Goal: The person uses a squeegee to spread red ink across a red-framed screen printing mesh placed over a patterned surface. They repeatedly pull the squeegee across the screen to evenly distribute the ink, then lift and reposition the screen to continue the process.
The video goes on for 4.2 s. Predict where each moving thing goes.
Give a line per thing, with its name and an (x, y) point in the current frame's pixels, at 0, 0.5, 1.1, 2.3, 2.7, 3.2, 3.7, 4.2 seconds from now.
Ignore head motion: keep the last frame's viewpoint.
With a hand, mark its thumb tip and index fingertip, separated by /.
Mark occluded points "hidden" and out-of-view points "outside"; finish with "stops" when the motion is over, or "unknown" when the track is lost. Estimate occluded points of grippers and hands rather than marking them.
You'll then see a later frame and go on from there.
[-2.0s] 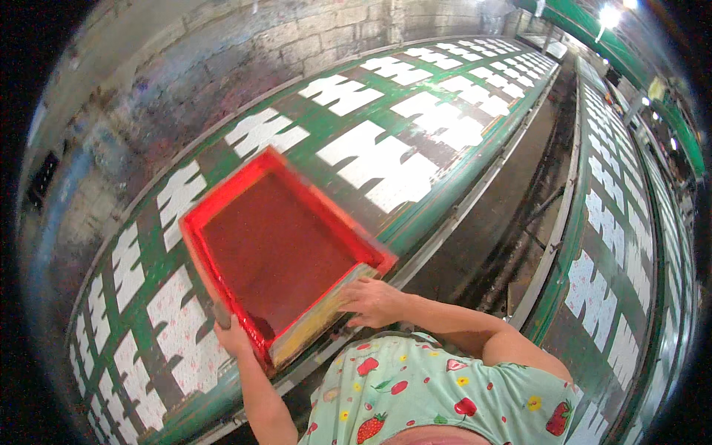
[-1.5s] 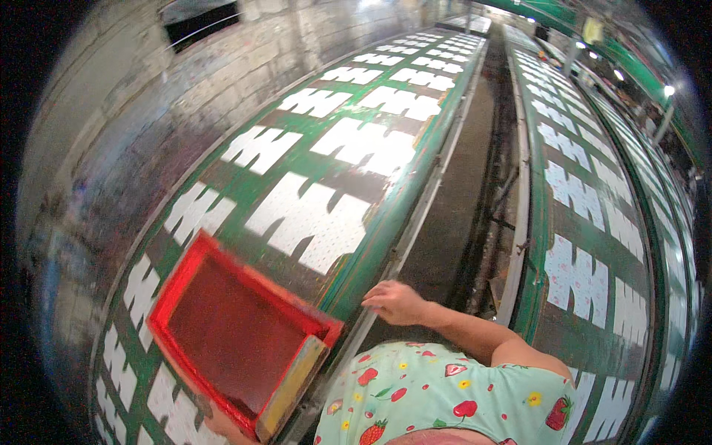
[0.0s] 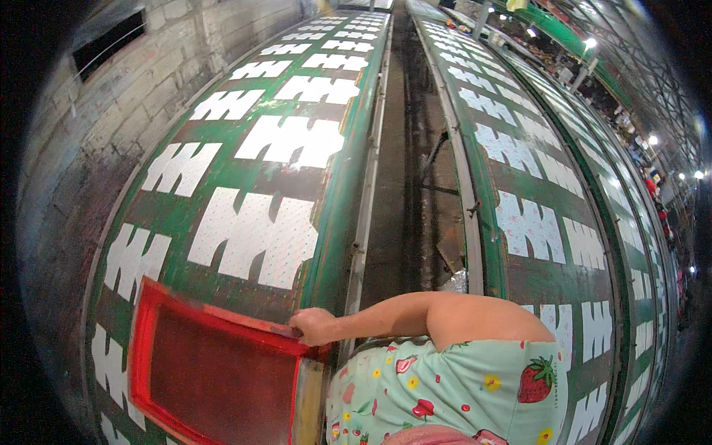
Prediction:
red-framed printing screen: (220, 376) (212, 370) (233, 275) (252, 247) (251, 242) (254, 247) stops
wooden squeegee: (310, 403) (303, 408) (320, 294) (334, 254) (324, 245) (331, 253) (240, 234) (183, 216)
left hand: outside outside (236, 357)/(232, 365) (258, 319)/(255, 336) (254, 307)/(245, 326) (252, 317)/(244, 327) (257, 325)/(250, 334) (261, 329)/(255, 337)
right hand: (303, 340)/(294, 330) (297, 320)/(293, 310) (322, 213)/(319, 207) (353, 238)/(336, 242) (334, 241)/(317, 249) (339, 248)/(321, 256) (245, 230)/(230, 237) (186, 212)/(177, 220)

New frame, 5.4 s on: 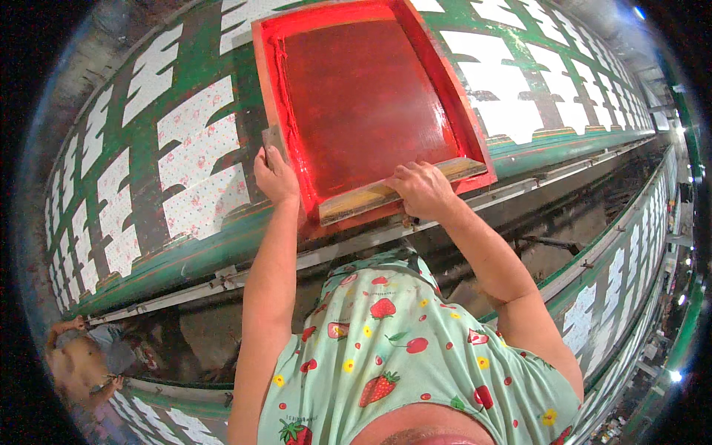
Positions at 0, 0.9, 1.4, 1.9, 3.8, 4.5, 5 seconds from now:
red-framed printing screen: (365, 106) (361, 107) (358, 105) (371, 97) (479, 91) stops
wooden squeegee: (400, 189) (393, 201) (395, 207) (416, 194) (530, 157) (529, 158) (498, 81)
left hand: (273, 146)/(264, 148) (266, 154)/(242, 168) (267, 163)/(239, 178) (279, 145)/(264, 149) (435, 112)/(414, 115) (444, 106)/(423, 100) (445, 114)/(426, 108)
right hand: (404, 197)/(390, 182) (478, 160)/(480, 144) (471, 155)/(470, 130) (492, 138)/(487, 123) (540, 169)/(530, 157) (531, 162)/(523, 150) (499, 84)/(488, 76)

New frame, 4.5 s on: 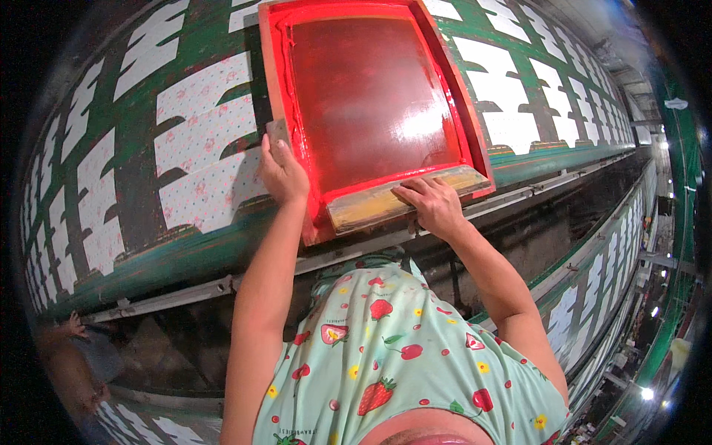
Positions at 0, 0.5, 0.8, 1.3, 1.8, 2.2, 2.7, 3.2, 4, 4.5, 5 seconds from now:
red-framed printing screen: (373, 106) (373, 106) (373, 106) (373, 106) (373, 106) (373, 106) (369, 103) (363, 99) (359, 100) (415, 87) (476, 97)
wooden squeegee: (407, 198) (381, 92) (358, 35) (360, 13) (385, 96) (408, 193) (413, 202) (389, 200) (390, 212) (460, 185) (513, 178)
left hand: (281, 141)/(265, 135) (277, 153)/(263, 146) (276, 162)/(261, 156) (277, 164)/(259, 160) (271, 152)/(260, 147) (266, 154)/(268, 146) (253, 161)/(257, 161) (246, 135)/(235, 152) (258, 155)/(241, 159) (331, 123)/(316, 124) (433, 119)/(422, 120)
right hand: (412, 202)/(397, 188) (381, 95)/(365, 86) (359, 35)/(342, 30) (360, 14)/(353, 12) (388, 95)/(381, 93) (408, 198)/(396, 186) (410, 241)/(410, 212) (487, 191)/(491, 179) (468, 161)/(469, 136) (516, 142)/(514, 125) (546, 148)/(545, 134)

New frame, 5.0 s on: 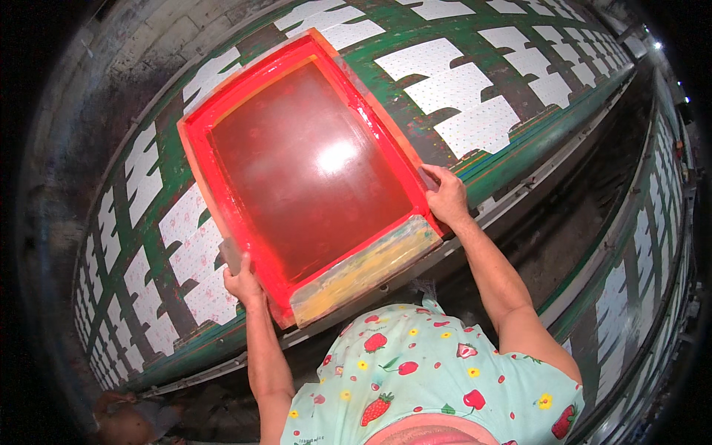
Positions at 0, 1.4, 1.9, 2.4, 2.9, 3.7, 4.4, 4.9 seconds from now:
wooden squeegee: (366, 270) (368, 254) (372, 266) (329, 197) (281, 101) (302, 137) (371, 262) (369, 266)
left hand: (245, 253)/(239, 258) (240, 217)/(238, 216) (245, 214)/(240, 211) (241, 224)/(237, 217) (238, 234)/(234, 226) (238, 238)/(240, 240) (238, 221)/(238, 217) (234, 225)/(225, 226)
right hand: (433, 188)/(425, 166) (377, 260)/(358, 251) (380, 273)/(357, 262) (334, 197)/(315, 193) (284, 101)/(272, 101) (306, 137)/(301, 135) (371, 272)/(359, 259) (415, 238)/(412, 223)

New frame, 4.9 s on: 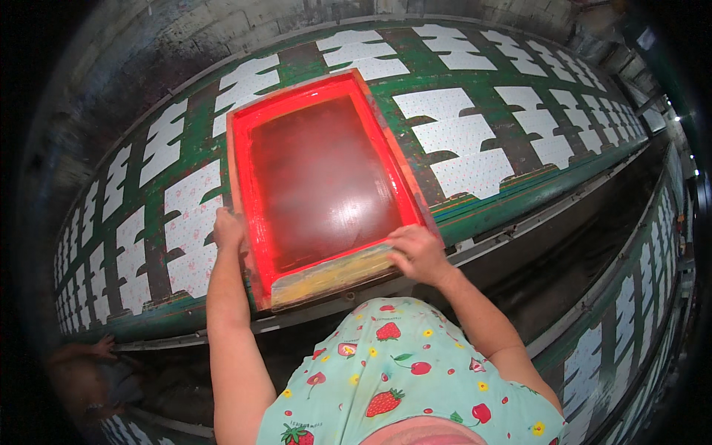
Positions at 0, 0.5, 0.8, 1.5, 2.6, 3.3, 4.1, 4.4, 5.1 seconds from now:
red-framed printing screen: (323, 187) (320, 189) (325, 190) (370, 159) (437, 153) (446, 151) stops
wooden squeegee: (343, 275) (345, 278) (348, 279) (413, 245) (489, 224) (498, 211) (495, 211) (471, 160) (421, 73)
left hand: (233, 212)/(225, 210) (222, 213)/(225, 226) (221, 213)/(230, 230) (252, 175)/(268, 193) (351, 161)/(361, 175) (382, 185)/(370, 182) (393, 178)/(381, 174) (389, 187)/(379, 183) (387, 202)/(380, 202)
right hand: (391, 259)/(391, 245) (419, 223)/(421, 195) (421, 216)/(420, 193) (477, 184)/(474, 166) (528, 179)/(526, 163) (512, 217)/(501, 206) (503, 214)/(490, 202) (476, 162)/(465, 154) (426, 72)/(414, 70)

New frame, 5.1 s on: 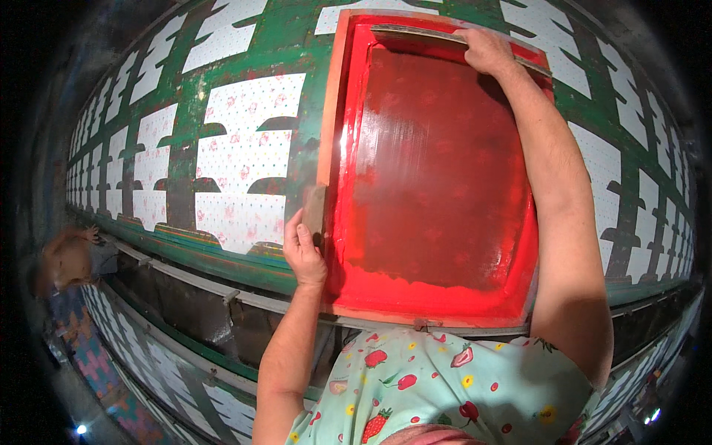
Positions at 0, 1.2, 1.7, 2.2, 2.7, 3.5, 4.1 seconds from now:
red-framed printing screen: (436, 169) (436, 169) (443, 177) (444, 177) (436, 167) (524, 183) (583, 202)
wooden squeegee: (463, 44) (433, 294) (426, 314) (418, 295) (409, 289) (493, 291) (545, 299)
left hand: (298, 223)/(303, 211) (318, 193)/(313, 180) (325, 191)/(304, 183) (310, 190)/(301, 187) (304, 186)/(293, 181) (395, 189)/(379, 185) (479, 212)/(466, 205)
right hand: (470, 46)/(454, 36) (442, 300)/(429, 285) (441, 330)/(451, 312) (520, 289)/(533, 273) (512, 276)/(529, 252) (579, 268)/(588, 249) (604, 276)/(611, 261)

